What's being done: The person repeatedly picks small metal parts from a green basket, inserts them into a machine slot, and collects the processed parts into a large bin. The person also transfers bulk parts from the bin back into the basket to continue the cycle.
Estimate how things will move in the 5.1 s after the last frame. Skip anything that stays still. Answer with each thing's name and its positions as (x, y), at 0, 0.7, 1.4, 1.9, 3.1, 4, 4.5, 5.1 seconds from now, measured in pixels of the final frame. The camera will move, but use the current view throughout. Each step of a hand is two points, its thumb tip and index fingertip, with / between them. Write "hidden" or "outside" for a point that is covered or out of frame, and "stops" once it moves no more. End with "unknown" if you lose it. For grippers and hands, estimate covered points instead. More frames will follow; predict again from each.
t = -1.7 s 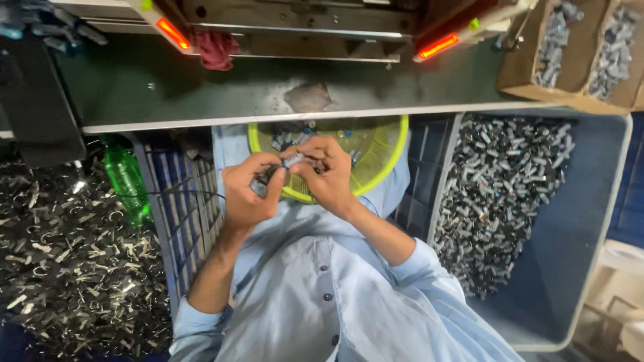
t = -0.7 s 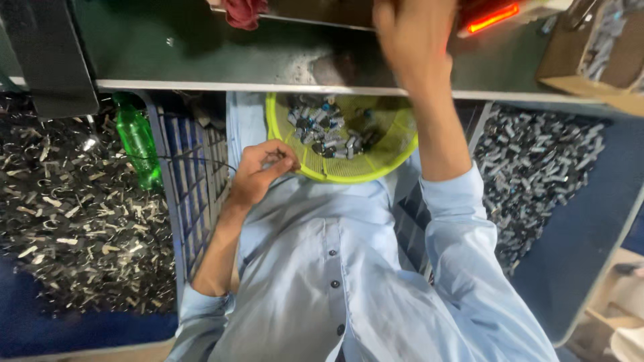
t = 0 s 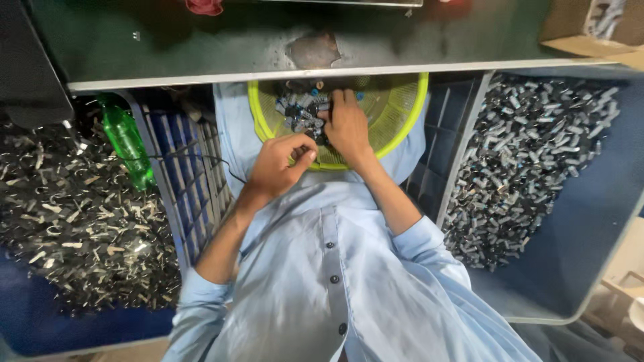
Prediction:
small grey cylindrical part with blue end: hidden hidden hidden hidden (330, 137) (491, 66) hidden hidden
left hand: (312, 154)/(311, 151) (309, 133)/(311, 121) (289, 162)/(289, 154) (301, 116)/(299, 114) (330, 133)/(332, 129) (292, 129)/(296, 108) (297, 139)/(295, 119) (310, 131)/(307, 123)

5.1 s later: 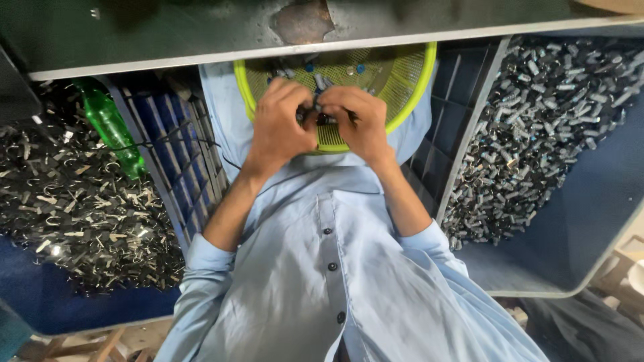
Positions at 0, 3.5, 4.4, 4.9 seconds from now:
left hand: (310, 115)/(306, 107) (292, 117)/(283, 103) (286, 151)/(285, 134) (315, 147)/(311, 125)
right hand: (332, 106)/(329, 95) outside (323, 96)/(341, 88) unknown

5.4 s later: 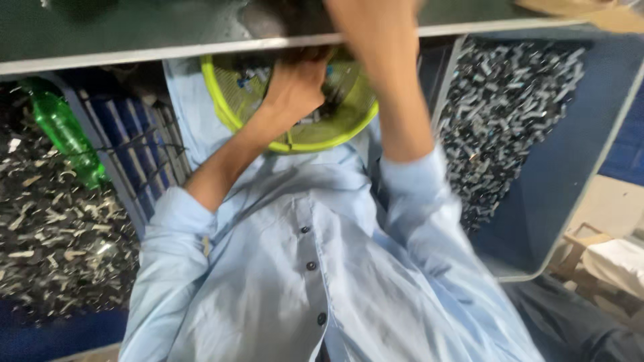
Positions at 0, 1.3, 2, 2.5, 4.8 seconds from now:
small grey cylindrical part with blue end: hidden (342, 113) outside hidden hidden
left hand: (319, 81)/(328, 46) (330, 128)/(331, 117) (238, 95)/(237, 80) (243, 105)/(244, 109) (287, 123)/(288, 116)
right hand: (352, 2)/outside (347, 109)/(345, 101) outside outside unknown

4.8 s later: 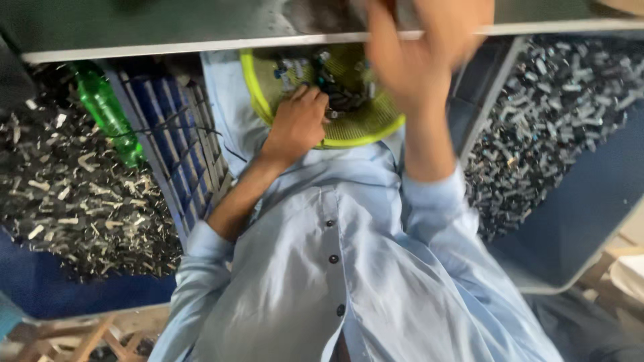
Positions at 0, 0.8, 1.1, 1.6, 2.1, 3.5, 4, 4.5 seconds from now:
small grey cylindrical part with blue end: hidden (339, 106) (359, 85) hidden hidden hidden hidden hidden
left hand: (321, 117)/(322, 110) (324, 117)/(315, 110) (309, 130)/(301, 123) (262, 120)/(282, 124) (267, 112)/(278, 125) (71, 231)/(65, 216) (326, 121)/(327, 114) (319, 125)/(319, 117)

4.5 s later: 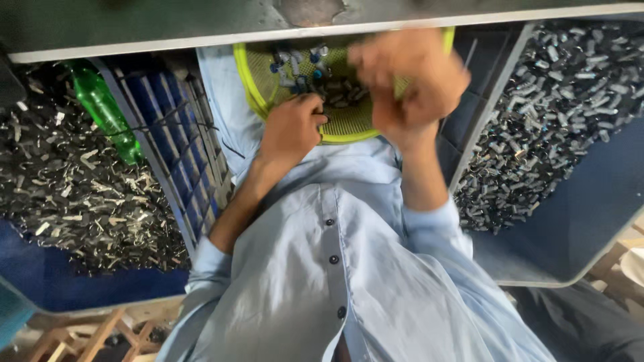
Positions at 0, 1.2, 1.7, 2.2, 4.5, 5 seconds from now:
left hand: (318, 120)/(319, 112) (277, 138)/(278, 115) (227, 134)/(259, 141) (225, 113)/(245, 130) (343, 119)/(343, 110) (366, 112)/(367, 105)
right hand: (366, 53)/(368, 58) (340, 67)/(352, 67) unknown

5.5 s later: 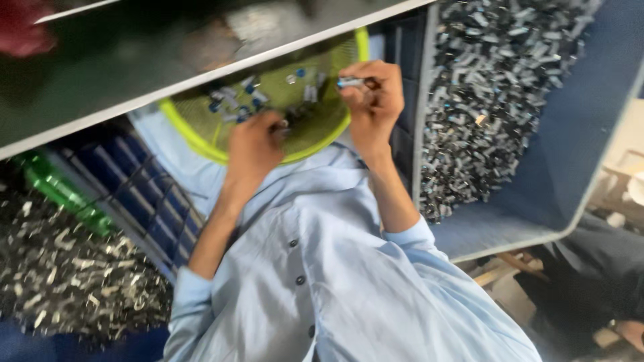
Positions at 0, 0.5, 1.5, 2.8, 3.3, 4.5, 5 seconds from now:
small grey cylindrical part with blue end: hidden (269, 136) (292, 106) hidden hidden hidden hidden
small grey cylindrical part with blue end: hidden hidden (246, 135) (202, 135) (218, 140) hidden hidden
left hand: (278, 138)/(283, 124) (254, 140)/(258, 128) (240, 138)/(232, 125) (216, 142)/(192, 125) (226, 145)/(211, 132) (245, 122)/(226, 94) (259, 122)/(265, 102)
right hand: (344, 82)/(359, 77) outside (287, 114)/(290, 91) outside outside unknown

